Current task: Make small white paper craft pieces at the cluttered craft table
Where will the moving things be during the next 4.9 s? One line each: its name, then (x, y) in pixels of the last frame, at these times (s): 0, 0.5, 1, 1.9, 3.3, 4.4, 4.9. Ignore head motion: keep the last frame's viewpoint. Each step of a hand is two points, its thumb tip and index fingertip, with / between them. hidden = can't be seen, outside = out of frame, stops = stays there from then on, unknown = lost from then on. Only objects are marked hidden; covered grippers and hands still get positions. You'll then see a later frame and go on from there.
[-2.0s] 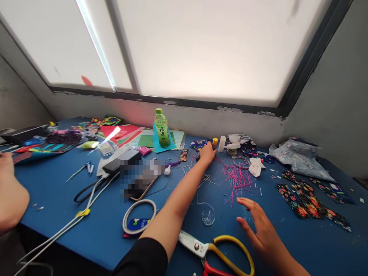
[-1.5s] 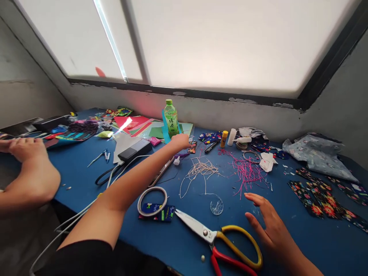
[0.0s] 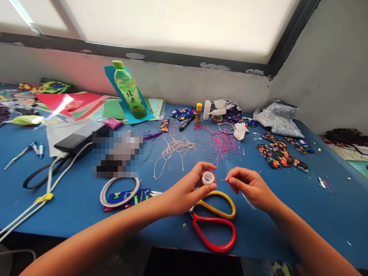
white plastic nozzle cap: (208, 179) (212, 190) (212, 188) (211, 192) stops
clear round disc with string: (248, 201) (222, 202) (240, 213) (235, 215) (232, 219) (234, 220) (232, 217)
left hand: (217, 185)/(217, 174) (218, 200)/(214, 189) (219, 201)/(216, 186) (219, 203)/(212, 190) (220, 204)/(213, 192) (220, 206)/(216, 191) (218, 203)/(216, 190)
right hand: (227, 180)/(225, 183) (218, 192)/(218, 196) (222, 187)/(219, 193) (224, 191)/(222, 197) (225, 196)/(222, 202) (225, 199)/(221, 202) (226, 194)/(225, 202)

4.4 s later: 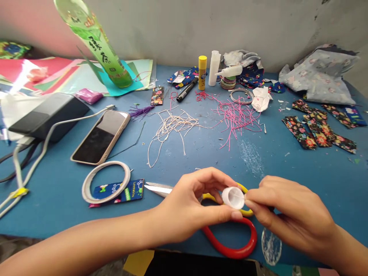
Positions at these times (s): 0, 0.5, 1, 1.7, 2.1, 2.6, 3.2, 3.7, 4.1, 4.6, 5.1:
clear round disc with string: (271, 246) (265, 237) (264, 236) (268, 238) (263, 232) (259, 227) (263, 231) (256, 225) (257, 222) (261, 224) (271, 234)
left hand: (245, 220)/(236, 192) (239, 211)/(235, 189) (244, 215)/(237, 192) (242, 214)/(239, 191) (243, 213)/(238, 192) (243, 211)/(238, 190) (240, 211)/(237, 191) (241, 207)/(238, 188) (241, 205)/(242, 189) (240, 202)/(251, 196) (247, 199)/(254, 206)
right hand: (250, 204)/(243, 208) (251, 196)/(249, 207) (250, 201)/(245, 203) (253, 200)/(251, 208) (249, 201)/(246, 204) (253, 203)/(244, 197) (256, 200)/(252, 204) (249, 200)/(244, 199) (253, 202)/(244, 197) (254, 201)/(244, 194) (256, 203)/(246, 200)

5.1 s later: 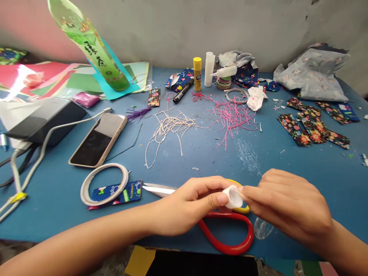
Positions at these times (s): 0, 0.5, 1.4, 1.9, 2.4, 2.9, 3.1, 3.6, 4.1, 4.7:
white plastic nozzle cap: (232, 197) (232, 196) (231, 204) (231, 207) (229, 199) (228, 194) stops
clear round disc with string: (263, 228) (267, 230) (274, 239) (280, 241) (294, 241) (280, 234) (275, 231) (270, 229) (267, 228) (269, 231)
left hand: (240, 195)/(248, 201) (239, 210)/(242, 191) (223, 198)/(237, 196) (220, 199)/(236, 202) (224, 200)/(239, 195) (230, 209)/(232, 188) (230, 208)/(232, 187) (231, 206)/(232, 188) (232, 205)/(232, 190) (230, 202)/(231, 189)
right hand: (250, 199)/(240, 196) (249, 196)/(253, 208) (242, 198)/(238, 208) (234, 202)/(239, 217) (237, 200)/(240, 214) (245, 191)/(239, 197) (245, 191)/(238, 194) (244, 189)/(236, 192) (241, 189)/(235, 194) (242, 196)/(237, 199)

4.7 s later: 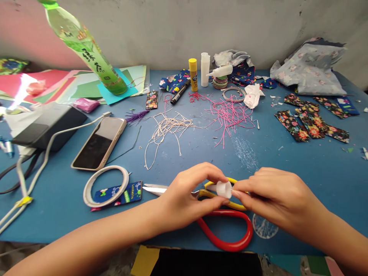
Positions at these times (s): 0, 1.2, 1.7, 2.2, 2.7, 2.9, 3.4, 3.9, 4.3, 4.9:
clear round disc with string: (265, 226) (267, 225) (264, 219) hidden hidden hidden hidden hidden hidden (259, 215)
left hand: (227, 199)/(228, 186) (227, 197)/(232, 185) (224, 194)/(234, 181) (219, 190)/(238, 182) (214, 188)/(239, 186) (212, 188)/(235, 187) (219, 192)/(237, 186) (223, 195)/(237, 183) (222, 193)/(238, 184) (221, 198)/(230, 185)
right hand: (238, 192)/(234, 196) (239, 186)/(234, 195) (243, 187)/(238, 189) (243, 188)/(241, 199) (239, 193)/(236, 204) (238, 193)/(237, 207) (239, 195)/(230, 205) (240, 191)/(235, 197) (238, 196)/(242, 212) (242, 188)/(234, 194)

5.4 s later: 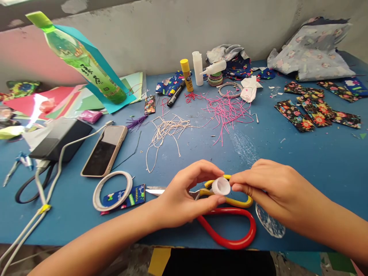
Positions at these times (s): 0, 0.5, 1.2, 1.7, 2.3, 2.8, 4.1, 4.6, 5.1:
white plastic nozzle cap: (221, 186) (220, 183) (216, 184) (203, 187) (188, 168) (156, 132) (196, 153) (201, 161) (202, 161)
clear round disc with string: (270, 222) (271, 215) (270, 214) (268, 222) (263, 195) (282, 174) hidden (305, 138) (303, 137)
left hand: (224, 201)/(224, 179) (223, 187)/(225, 178) (223, 187)/(226, 179) (224, 195)/(225, 187) (206, 164)/(201, 173) (157, 121)/(161, 113) (203, 165)/(202, 147) (207, 171)/(211, 154) (208, 171)/(211, 154)
right hand: (240, 180)/(226, 188) (241, 177)/(227, 185) (238, 175)/(229, 186) (234, 187)/(229, 198) (237, 162)/(233, 164) (261, 148)/(260, 151) (256, 118)/(258, 113) (260, 119)/(262, 114) (268, 105)/(270, 98)

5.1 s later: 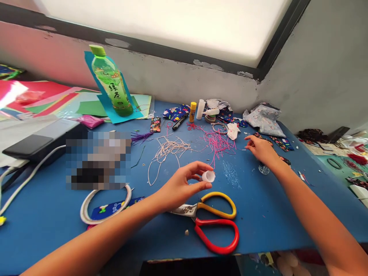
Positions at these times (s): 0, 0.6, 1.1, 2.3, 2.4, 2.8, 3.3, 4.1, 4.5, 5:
white plastic nozzle cap: (209, 176) (196, 167) (229, 145) (226, 197) (226, 198) (226, 198) (229, 197) (228, 199) (225, 199) (223, 198)
short thin pale stick: hidden hidden (242, 147) (232, 191) (231, 191) hidden hidden (231, 195) (230, 195) (228, 194)
left hand: (213, 183)/(214, 172) (208, 169)/(206, 170) (239, 148)/(236, 147) (232, 203)/(233, 193) (231, 208)/(231, 194) (230, 206)/(228, 194) (234, 200)/(235, 195) (233, 194)/(241, 207) (227, 190)/(231, 208) (226, 187)/(230, 206)
right hand: (243, 145)/(243, 140) (241, 145)/(240, 143) (246, 150)/(242, 146) (238, 194)/(236, 195) (238, 194)/(236, 197) (242, 193)/(236, 201) (239, 199)/(230, 189) (238, 201)/(225, 192) (237, 196)/(226, 189) (235, 195)/(227, 191)

